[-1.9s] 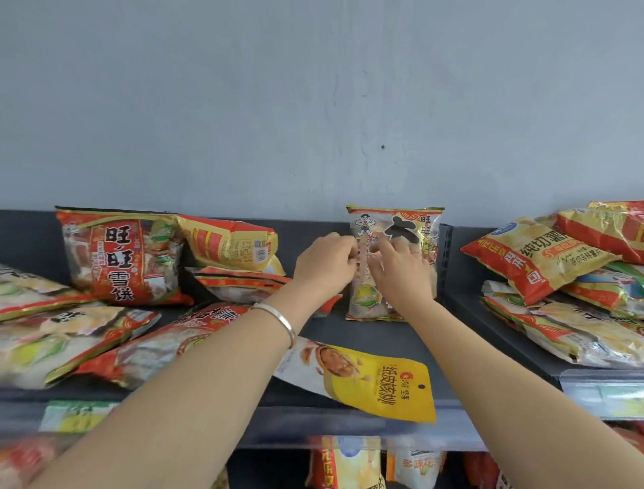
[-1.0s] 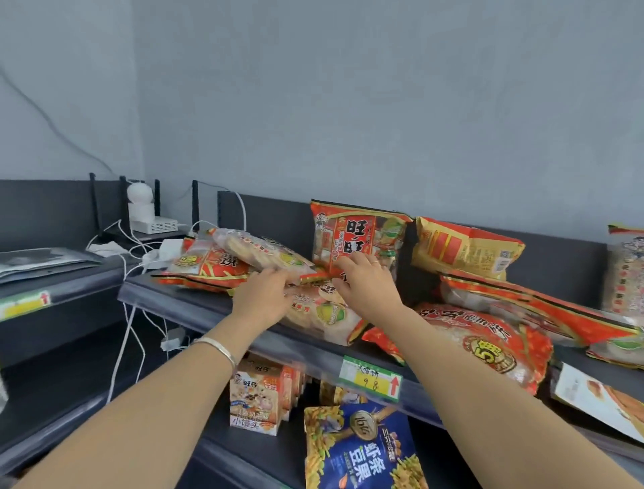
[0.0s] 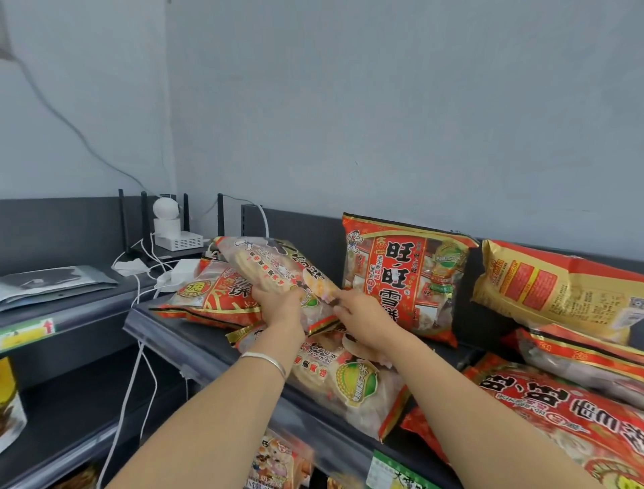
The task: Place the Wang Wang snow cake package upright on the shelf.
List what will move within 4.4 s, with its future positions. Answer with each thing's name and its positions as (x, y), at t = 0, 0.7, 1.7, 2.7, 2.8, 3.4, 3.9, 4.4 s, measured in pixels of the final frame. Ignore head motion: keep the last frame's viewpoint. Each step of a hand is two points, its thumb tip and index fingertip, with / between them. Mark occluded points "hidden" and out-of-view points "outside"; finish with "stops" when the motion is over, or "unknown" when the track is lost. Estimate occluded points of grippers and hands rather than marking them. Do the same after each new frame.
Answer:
clear and gold big snow cake bag: (277, 277) (313, 261) outside outside outside outside stops
clear and gold big snow cake bag: (337, 378) (337, 378) (337, 378) (337, 378) (337, 378) (337, 378) (337, 378) (341, 353)
left hand: (302, 292)/(261, 285) (261, 271)/(254, 258) outside outside outside outside/(637, 342) (280, 338)/(287, 320) (268, 319)/(251, 330)
right hand: (336, 305)/(329, 294) (358, 261)/(393, 249) unknown

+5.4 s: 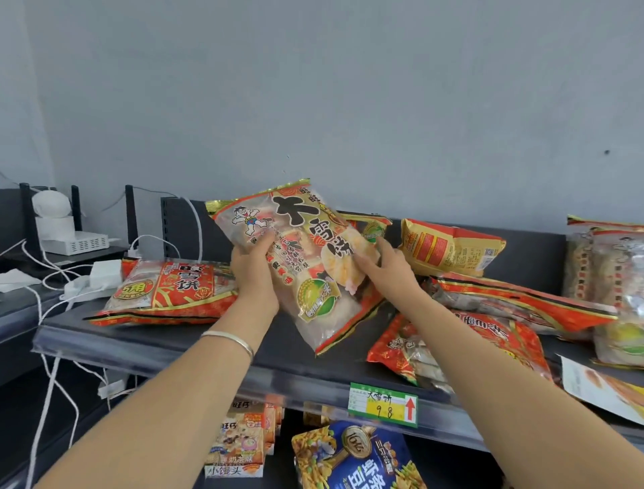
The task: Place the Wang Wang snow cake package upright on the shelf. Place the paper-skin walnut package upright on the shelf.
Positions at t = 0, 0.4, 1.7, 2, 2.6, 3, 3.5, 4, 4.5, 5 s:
clear and gold big snow cake bag: (300, 260) (425, 249) outside outside outside stops
yellow paper-skin walnut pouch: (606, 391) (606, 391) (606, 391) (606, 391) (606, 391) (626, 411) (641, 396) outside outside (589, 325)
red Wang Wang snow cake bag: (473, 348) (473, 348) (473, 348) (473, 348) (473, 348) (473, 348) (473, 348) (473, 348) (442, 349) (402, 331)
left hand: (276, 232)/(262, 232) (418, 202)/(410, 209) outside/(635, 298) outside/(642, 287) outside outside/(627, 375) outside/(620, 384) outside/(615, 371) (585, 401)/(564, 357) (415, 353)/(416, 337)
right hand: (353, 249)/(375, 234) (485, 235)/(493, 227) outside outside outside outside/(623, 389) outside outside outside outside/(626, 340)

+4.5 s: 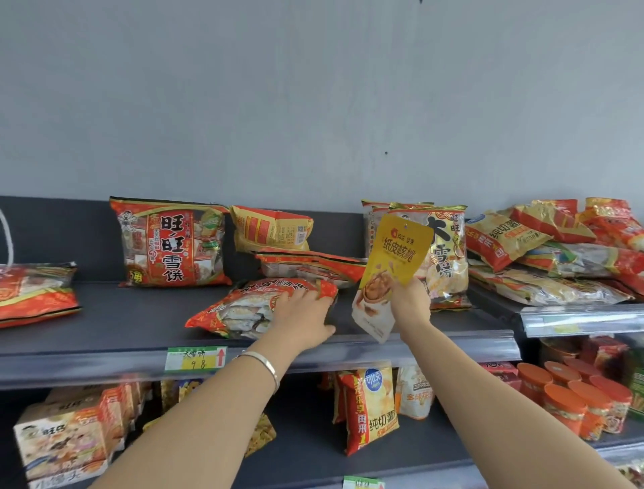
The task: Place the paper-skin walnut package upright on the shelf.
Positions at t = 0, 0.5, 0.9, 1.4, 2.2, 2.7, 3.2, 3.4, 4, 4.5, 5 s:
yellow paper-skin walnut pouch: (390, 275) (360, 273) (382, 237) (375, 227) (354, 235) (439, 195) outside outside outside (607, 228) (616, 228)
red and gold potato chip bag: (272, 230) (272, 230) (280, 239) (283, 241) (283, 245) (354, 209) (578, 234) outside outside (629, 206) outside
red Wang Wang snow cake bag: (257, 308) (231, 301) (211, 303) (211, 303) (211, 303) (211, 303) hidden hidden hidden hidden hidden
left hand: (334, 321)/(331, 295) (221, 311)/(228, 300) (310, 278)/(314, 248) (304, 240)/(286, 211) (278, 222)/(244, 235) (362, 179)/(333, 184) (601, 201)/(565, 192) outside/(638, 186) outside/(642, 172) (637, 185)/(609, 177) (642, 192)/(619, 188)
right hand: (396, 276)/(390, 283) (378, 273)/(368, 278) (408, 232)/(396, 239) (393, 224)/(382, 224) (370, 230)/(360, 230) (466, 197)/(453, 200) outside outside outside (630, 224)/(631, 214) (641, 238)/(627, 227)

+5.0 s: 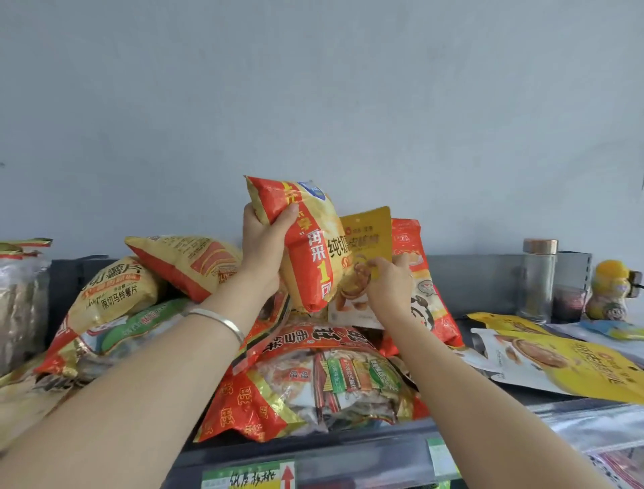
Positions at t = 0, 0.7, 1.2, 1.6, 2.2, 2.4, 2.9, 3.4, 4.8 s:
red and gold potato chip bag: (305, 242) (298, 281) stops
red Wang Wang snow cake bag: (312, 378) (312, 378) (312, 378) (312, 378) (300, 375) (309, 356) (341, 338) (370, 334) (463, 473)
left hand: (298, 206)/(279, 202) (280, 264)/(252, 212) (347, 311)/(357, 289) (323, 338)/(330, 325) (270, 338)/(279, 323) (268, 285)/(284, 301) (312, 284)/(321, 269) (320, 309)/(301, 318) (392, 394)/(350, 372)
right hand: (384, 281)/(373, 261) (348, 309)/(349, 291) (349, 330)/(349, 306) (322, 357)/(326, 336) (301, 385)/(283, 354) (354, 346)/(348, 358) (416, 292)/(411, 314) (460, 290)/(459, 318) (527, 426)/(505, 434)

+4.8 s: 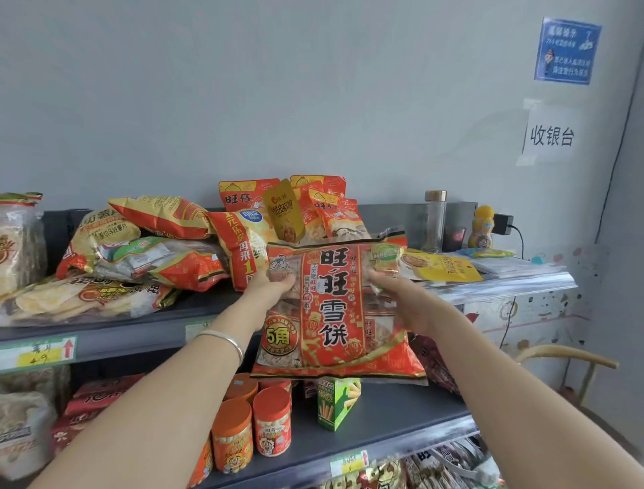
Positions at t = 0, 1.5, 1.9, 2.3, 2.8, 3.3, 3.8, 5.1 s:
red Wang Wang snow cake bag: (337, 311) outside outside outside outside outside outside outside
left hand: (298, 272)/(278, 268) outside outside outside outside outside outside outside
right hand: (363, 277)/(357, 287) outside outside outside outside outside outside outside

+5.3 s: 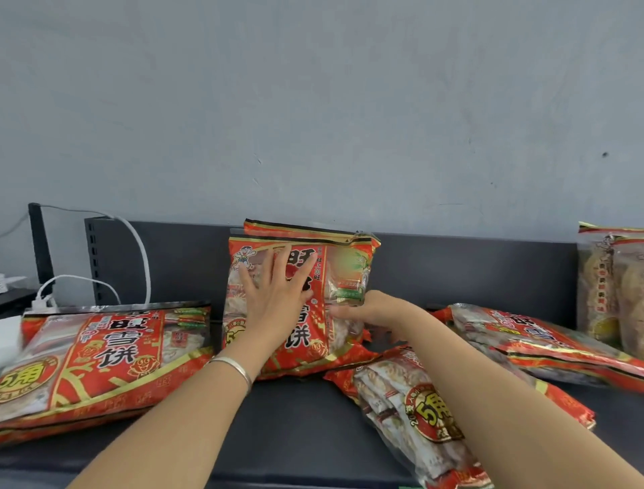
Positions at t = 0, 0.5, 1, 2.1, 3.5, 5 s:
red Wang Wang snow cake bag: (297, 305) (295, 304) (296, 305) (304, 244) stops
red Wang Wang snow cake bag: (106, 363) (106, 363) (106, 363) (116, 363) (275, 332) (277, 328)
red Wang Wang snow cake bag: (533, 345) (533, 345) (533, 345) (533, 345) (533, 345) (488, 332)
left hand: (312, 286)/(310, 247) (343, 309)/(338, 266) (336, 321)/(339, 279) (77, 339)/(61, 343) (272, 337)/(262, 283) (468, 307)/(447, 308)
right hand: (327, 311)/(341, 309) (337, 345)/(343, 339) (338, 350)/(360, 341) (147, 336)/(183, 322) (325, 305)/(357, 271) (497, 340)/(481, 330)

